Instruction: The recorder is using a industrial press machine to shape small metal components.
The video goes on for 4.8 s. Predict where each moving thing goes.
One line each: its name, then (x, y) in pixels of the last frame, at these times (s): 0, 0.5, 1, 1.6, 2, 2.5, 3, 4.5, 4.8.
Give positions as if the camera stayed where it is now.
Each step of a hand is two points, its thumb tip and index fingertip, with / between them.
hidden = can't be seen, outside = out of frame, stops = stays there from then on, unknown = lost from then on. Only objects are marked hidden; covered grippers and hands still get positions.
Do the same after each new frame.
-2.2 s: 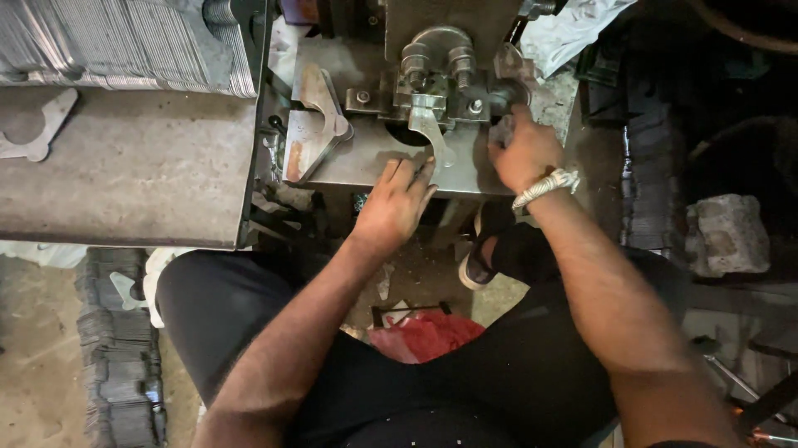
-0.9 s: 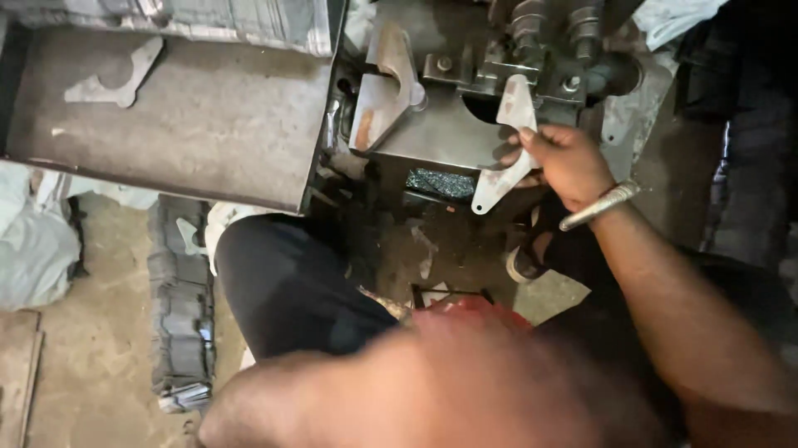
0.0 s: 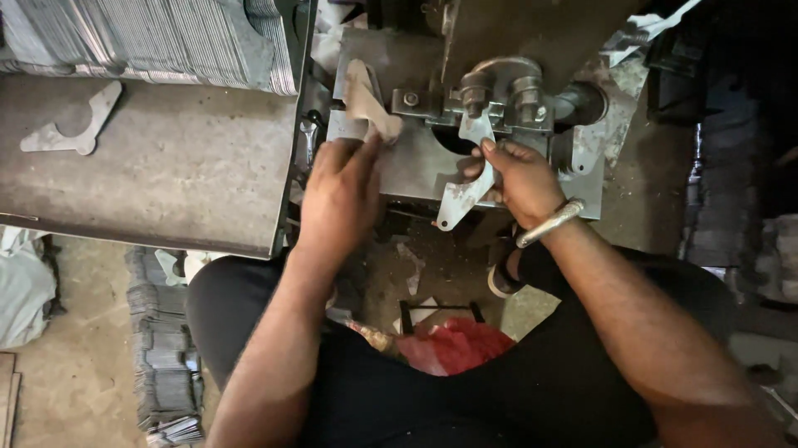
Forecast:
flat notched metal plate: (480, 171) (599, 159) (615, 126) (593, 121) (593, 121) (593, 121) (593, 121) hidden hidden
flat notched metal plate: (377, 117) (479, 154) (481, 156) (476, 199) (477, 174) (476, 162) (473, 165) (587, 120) (587, 120)
flat notched metal plate: hidden (365, 125) (365, 125) (365, 125) (365, 125) (365, 125) (445, 153) (473, 158) (471, 194)
left hand: (373, 172)/(377, 139) (464, 215)/(477, 189) (465, 215)/(478, 179) (370, 172)/(357, 147) (361, 159)/(353, 131) (350, 165)/(353, 130) (424, 205)/(434, 180) (473, 212)/(475, 184) (390, 175)/(378, 146)
right hand: (487, 145)/(475, 155) (605, 147)/(606, 149) (584, 115)/(587, 103) (482, 189)/(471, 200) (487, 160)/(475, 174) (484, 143)/(471, 156) (484, 147)/(476, 157) (486, 208)/(477, 172) (478, 190)/(472, 190)

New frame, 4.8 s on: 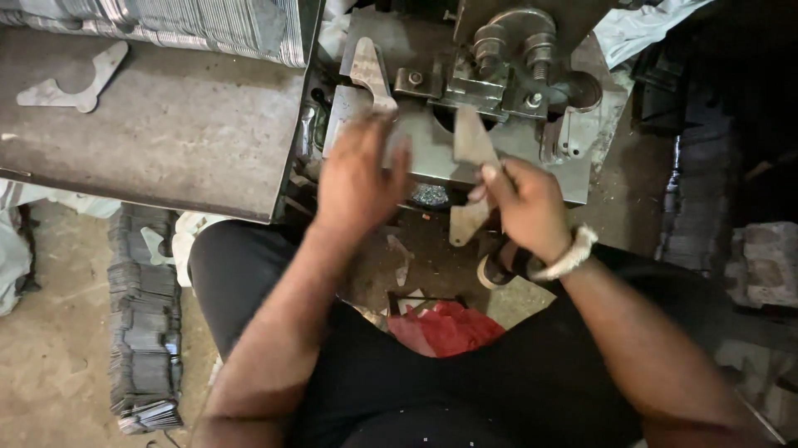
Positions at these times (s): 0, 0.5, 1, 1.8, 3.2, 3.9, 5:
flat notched metal plate: (480, 174) (481, 150) (474, 139) (643, 95) (604, 100) hidden hidden
flat notched metal plate: (377, 87) (377, 87) (451, 130) (494, 126) (476, 142) (575, 142) (601, 89)
flat notched metal plate: hidden hidden (377, 96) (377, 96) (377, 96) (485, 122) (478, 129)
left hand: (405, 147)/(395, 117) (372, 137)/(365, 111) (425, 169)/(429, 145) (480, 185)/(487, 153) (366, 130)/(366, 100) (476, 178)/(481, 148) (473, 181)/(473, 158)
right hand: (487, 171)/(481, 172) (489, 126)/(480, 137) (491, 132)/(483, 136) (636, 84)/(644, 75) (487, 124)/(476, 134) (596, 133)/(598, 132) (486, 177)/(478, 139)

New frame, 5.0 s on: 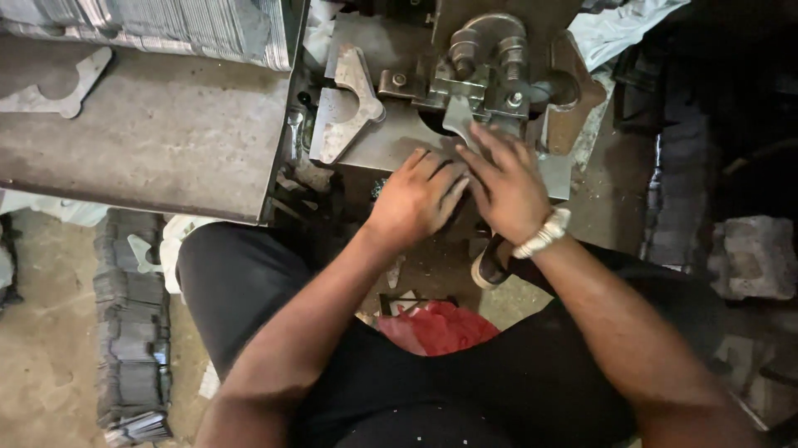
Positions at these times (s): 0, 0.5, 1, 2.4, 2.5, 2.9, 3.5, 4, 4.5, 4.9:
flat notched metal plate: (465, 134) (466, 148) (468, 148) (590, 100) (590, 100) (590, 100) (590, 100) (590, 100) hidden hidden
flat notched metal plate: (363, 106) (363, 106) (386, 103) (477, 132) (474, 131) (470, 173) (468, 149) (471, 179) (563, 105) hidden
left hand: (462, 185)/(461, 162) (362, 137)/(350, 111) (381, 144)/(382, 117) (464, 185)/(471, 155) (464, 184)/(468, 155) (386, 136)/(382, 104) (389, 145)/(395, 128) (418, 187)/(426, 172) (480, 241)/(490, 229) (579, 169)/(585, 132)
right hand: (475, 181)/(466, 144) (475, 123)/(467, 134) (474, 123)/(465, 133) (507, 158)/(500, 132) (480, 175)/(473, 134) (476, 166)/(468, 166) (480, 122)/(468, 134) (483, 152)/(479, 158) (580, 81)/(581, 82) (596, 106)/(595, 99)

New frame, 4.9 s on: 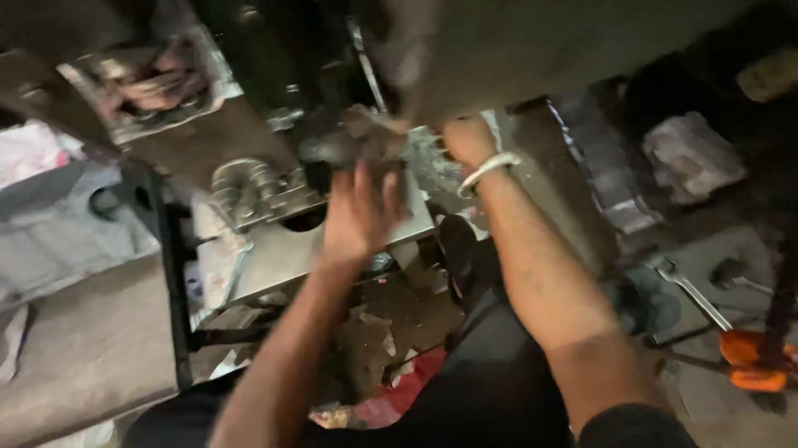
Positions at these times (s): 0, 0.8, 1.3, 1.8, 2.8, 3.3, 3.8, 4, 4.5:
stack of notched metal plates: (380, 147) (348, 188) (365, 195) (347, 182) (347, 180) (357, 181) stops
left hand: (401, 204)/(383, 179) (359, 214)/(360, 158) (383, 207)/(377, 165) (348, 186)/(344, 155) (323, 183)/(342, 167) (351, 175)/(356, 160) (352, 186)/(358, 158) (358, 170)/(359, 160) (367, 164)/(370, 157)
right hand: (433, 128)/(432, 122) (351, 165)/(359, 179) (364, 178)/(366, 172) (370, 163)/(363, 147) (359, 178)/(361, 154) (359, 184)/(369, 150) (363, 180)/(364, 157) (362, 189)/(365, 156) (366, 183)/(373, 152)

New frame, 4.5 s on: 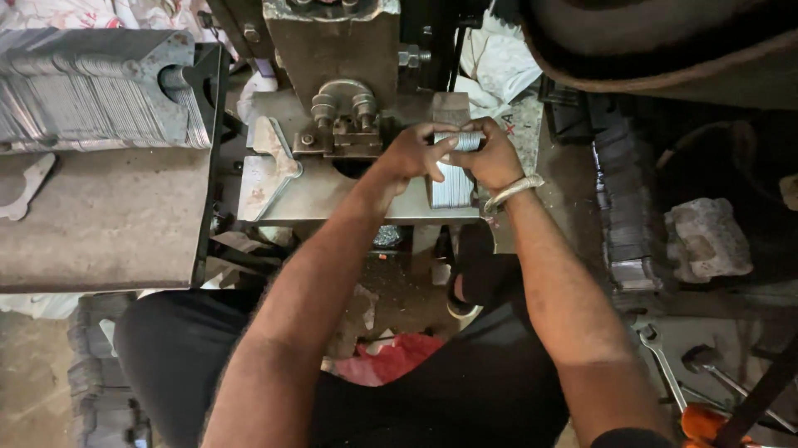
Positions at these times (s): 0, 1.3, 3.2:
stack of notched metal plates: (453, 151) (465, 173) outside
left hand: (457, 141)/(457, 135) (368, 327)/(377, 293) (318, 317)/(328, 297)
right hand: (445, 159)/(461, 132) (439, 164)/(469, 152) outside

